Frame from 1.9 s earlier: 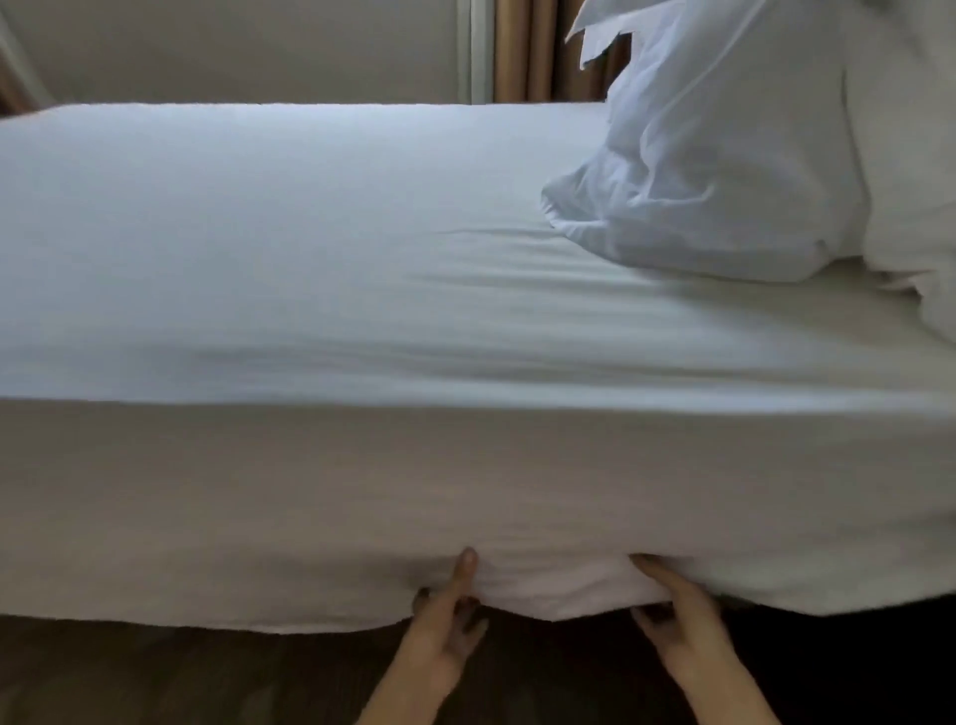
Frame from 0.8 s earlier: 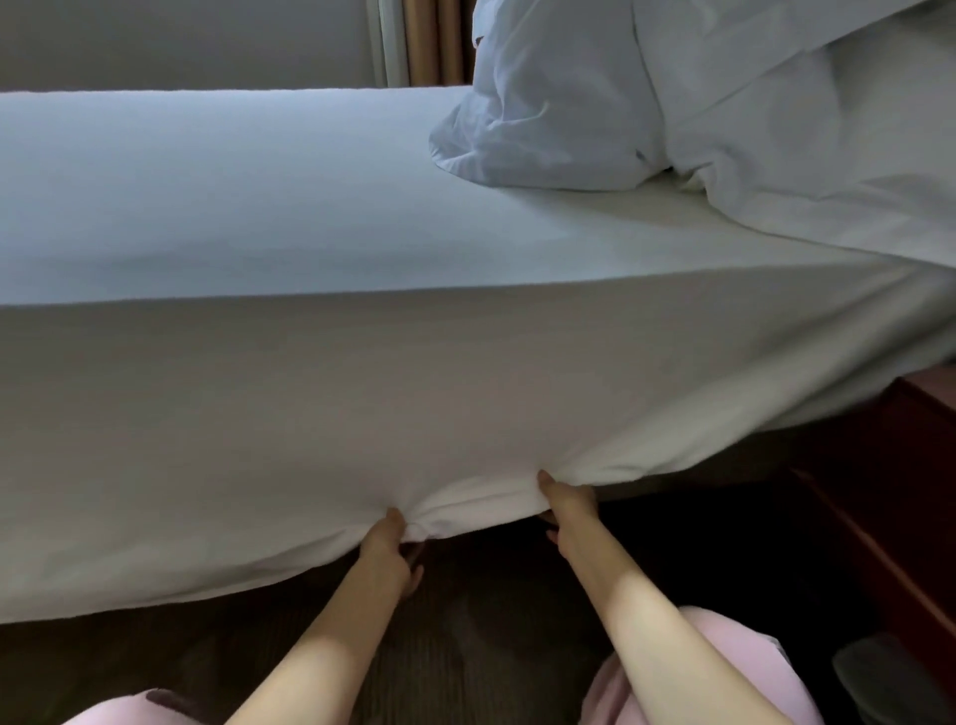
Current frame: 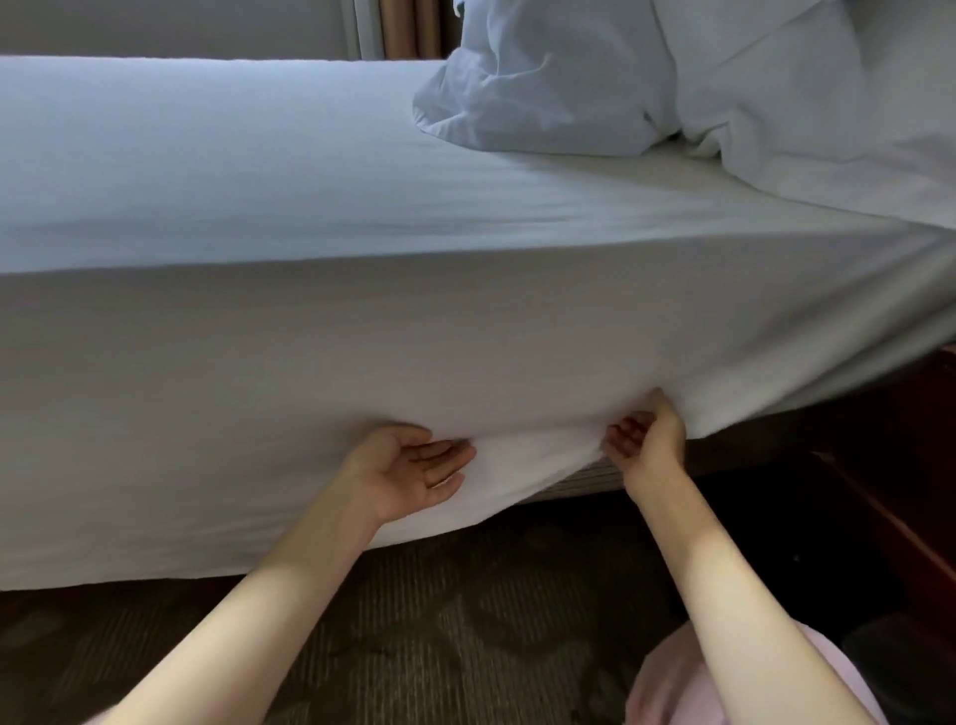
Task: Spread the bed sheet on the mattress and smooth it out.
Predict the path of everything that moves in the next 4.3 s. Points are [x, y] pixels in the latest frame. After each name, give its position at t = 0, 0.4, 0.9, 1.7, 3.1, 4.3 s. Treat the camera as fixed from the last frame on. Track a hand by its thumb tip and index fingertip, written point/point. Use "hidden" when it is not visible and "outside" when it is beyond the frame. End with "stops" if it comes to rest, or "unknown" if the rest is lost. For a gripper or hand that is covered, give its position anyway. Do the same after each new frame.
white bed sheet: [433, 284] [449, 291] [490, 292] [509, 280] [227, 291] [271, 292]
left hand: [433, 446]/[457, 443] [451, 437]/[453, 427] [450, 424]/[462, 406] [457, 406]/[450, 357] [216, 474]/[238, 472] [251, 533]/[256, 530]
right hand: [647, 388]/[627, 410] [634, 393]/[624, 393] [657, 365]/[624, 389] [671, 343]/[609, 348] [413, 418]/[415, 400] [421, 427]/[425, 414]

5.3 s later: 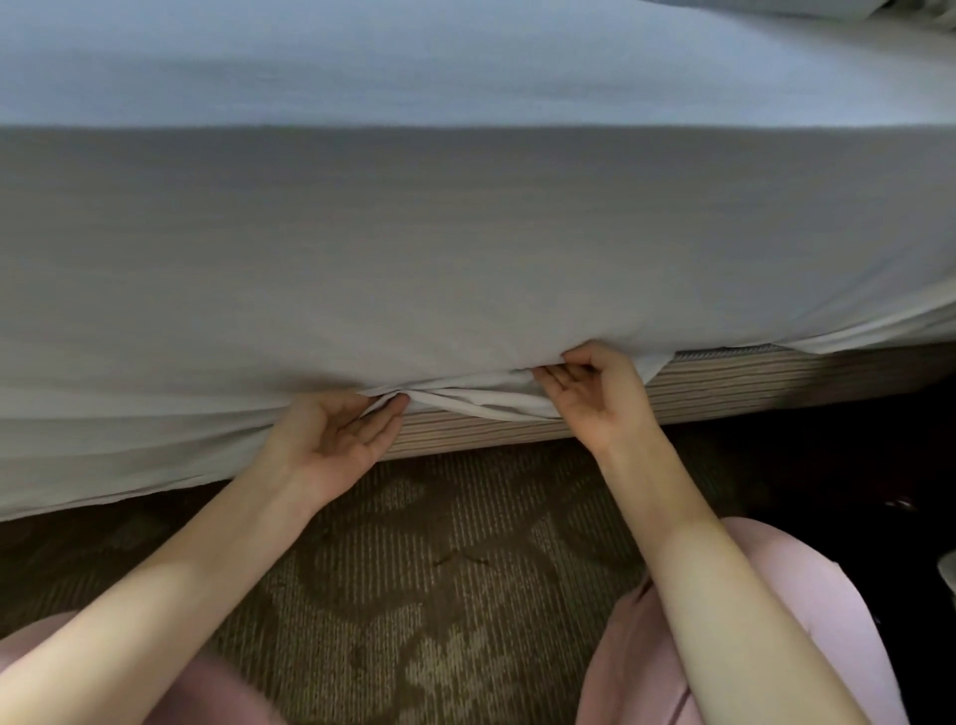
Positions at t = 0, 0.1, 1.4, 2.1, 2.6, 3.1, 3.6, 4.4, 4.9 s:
white bed sheet: [463, 209] [457, 206] [431, 170] [458, 163] [337, 159] outside outside outside [9, 179]
left hand: [376, 409]/[386, 388] [375, 407]/[383, 387] [421, 341]/[415, 293] [422, 372]/[409, 323] [211, 372]/[236, 371] outside outside outside outside
right hand: [555, 356]/[560, 333] [553, 354]/[554, 333] [547, 332]/[537, 325] [621, 270]/[554, 282] [394, 370]/[383, 373] [213, 400]/[192, 411] [126, 396]/[112, 401] [92, 414]/[65, 412] [198, 416]/[192, 436]

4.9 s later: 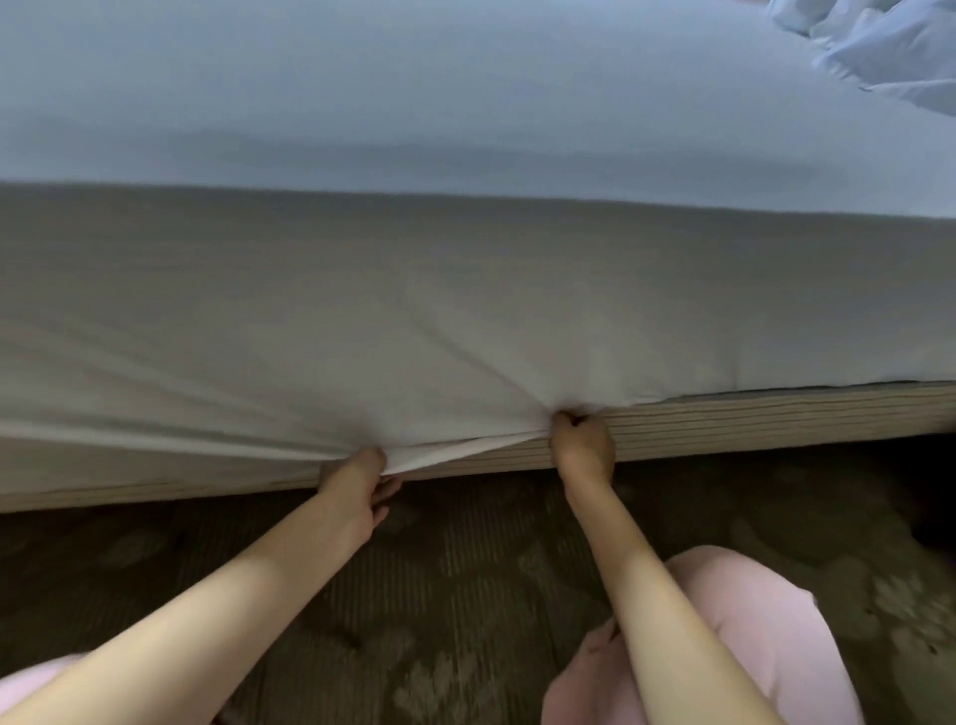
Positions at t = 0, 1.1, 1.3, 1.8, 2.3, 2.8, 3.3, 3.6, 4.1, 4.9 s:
white bed sheet: [463, 217] [427, 214] [432, 219] [476, 223] [446, 234] [418, 207] [275, 206] [46, 204] outside outside
left hand: [385, 455]/[385, 454] [362, 407]/[371, 398] [359, 408]/[367, 387] [358, 395]/[370, 370] [375, 397]/[410, 377] [384, 397]/[399, 391] [34, 424]/[70, 418] outside outside outside
right hand: [564, 412]/[556, 428] [538, 405]/[526, 401] [534, 395]/[528, 390] [526, 337]/[518, 307] [519, 344]/[508, 317] [452, 421]/[439, 411] [289, 425]/[268, 419] [140, 451]/[197, 423] [83, 427]/[82, 439] [90, 434]/[68, 447]

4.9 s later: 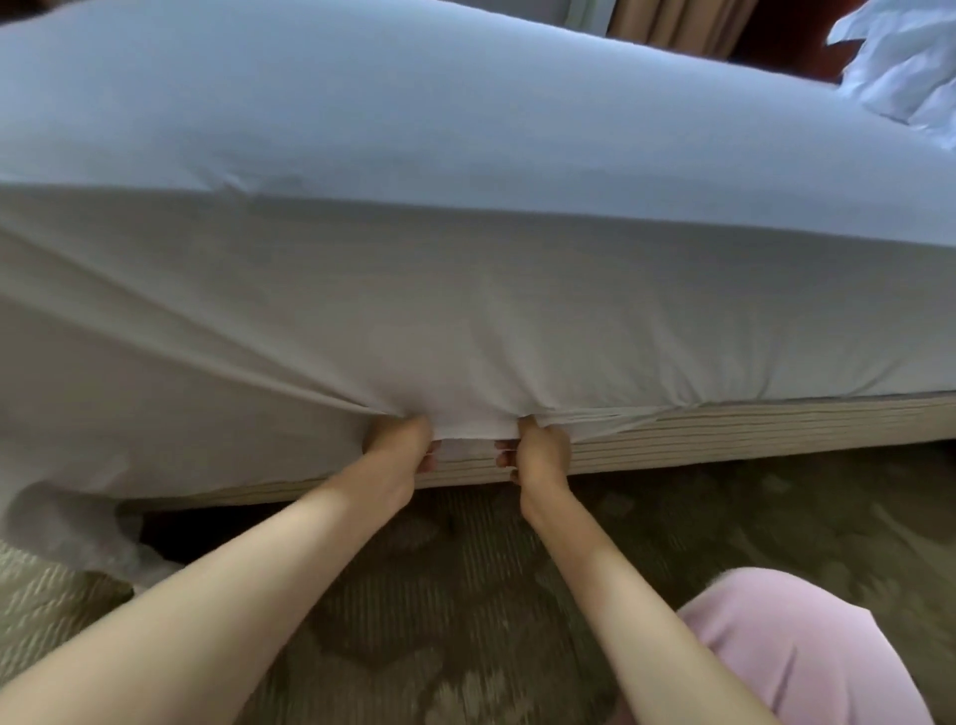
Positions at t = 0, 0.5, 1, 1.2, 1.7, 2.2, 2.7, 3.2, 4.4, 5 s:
white bed sheet: [463, 247] [482, 238] [510, 244] [526, 238] [519, 259] [462, 240] [478, 226] [382, 232] [309, 234] [303, 219]
left hand: [420, 423]/[428, 424] [450, 401]/[477, 411] [448, 392]/[448, 402] [485, 387]/[469, 386] [502, 354]/[492, 338] [495, 369]/[484, 361] [285, 387]/[298, 385] [148, 438]/[122, 492] [110, 417]/[107, 441] [110, 402]/[163, 401]
right hand: [524, 417]/[512, 427] [509, 436]/[505, 452] [579, 398]/[569, 396] [607, 375]/[561, 370] [592, 331]/[561, 318] [614, 380]/[554, 379] [467, 417]/[444, 411] [327, 435]/[314, 441] [260, 447]/[249, 467] [284, 418]/[286, 414]

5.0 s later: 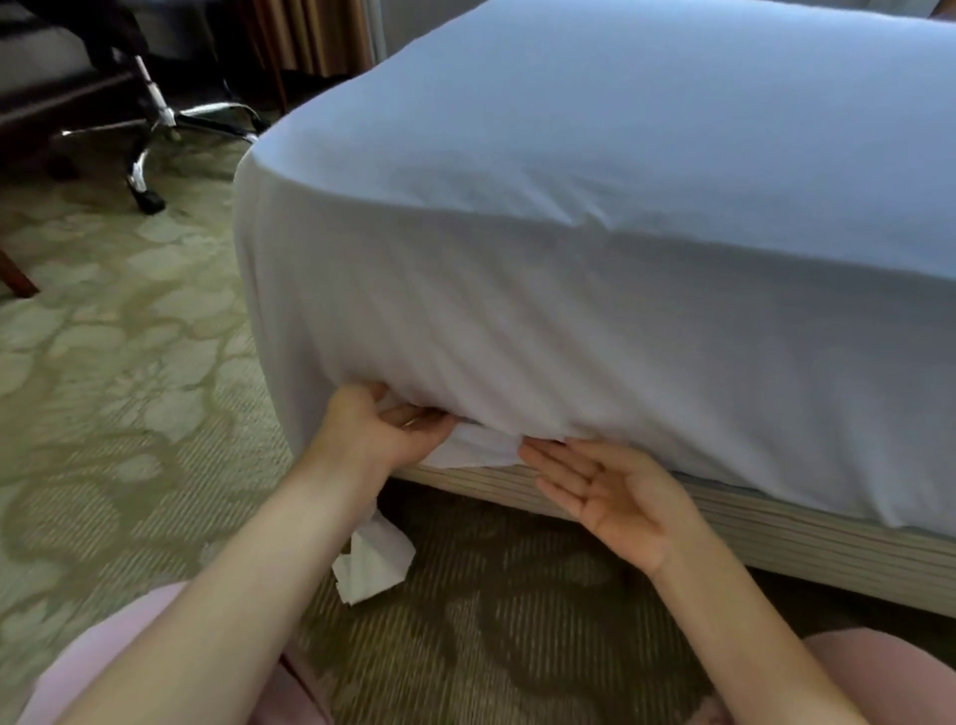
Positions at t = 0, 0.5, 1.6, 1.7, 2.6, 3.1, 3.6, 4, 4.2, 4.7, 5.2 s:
white bed sheet: [597, 247] [575, 234] [547, 250] [545, 241] [521, 237] [502, 221] [488, 234] [486, 230] [506, 228] [470, 236] [494, 236]
left hand: [394, 384]/[423, 389] [407, 339]/[442, 333] [337, 407]/[357, 391] [279, 383]/[284, 379] [307, 354]/[285, 361] [291, 322]/[260, 326] [278, 333]/[276, 340] [286, 347]/[292, 339] [324, 387]/[318, 376] [318, 468]/[303, 485] [297, 342]/[288, 364]
right hand: [557, 451]/[540, 439] [580, 366]/[536, 351] [510, 433]/[474, 461] [503, 450]/[467, 466] [284, 448]/[319, 400] [342, 394]/[355, 405] [264, 370]/[298, 357] [324, 352]/[326, 369] [321, 353]/[324, 372] [339, 346]/[334, 359] [278, 449]/[325, 420]

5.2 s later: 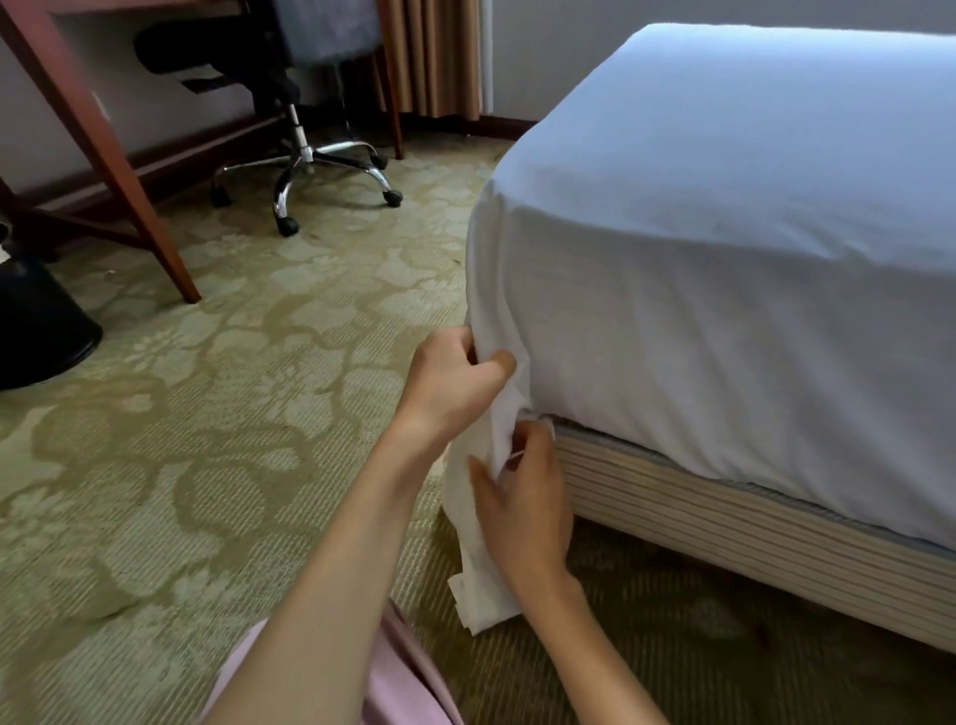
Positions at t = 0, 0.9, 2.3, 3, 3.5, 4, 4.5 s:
white bed sheet: [710, 269] [731, 282] [807, 271] [775, 279] [767, 277] [738, 256] [711, 259]
left hand: [510, 357]/[494, 376] [576, 337]/[597, 391] [480, 199]/[470, 196] [621, 388]/[631, 418] [627, 391]/[637, 413] [654, 341]/[638, 347] [493, 413]/[458, 412]
right hand: [466, 454]/[504, 431] [650, 437]/[667, 459] [656, 442]/[671, 454] [678, 467]/[686, 476] [712, 438]/[655, 426] [737, 352]/[652, 351] [711, 357]/[654, 352]

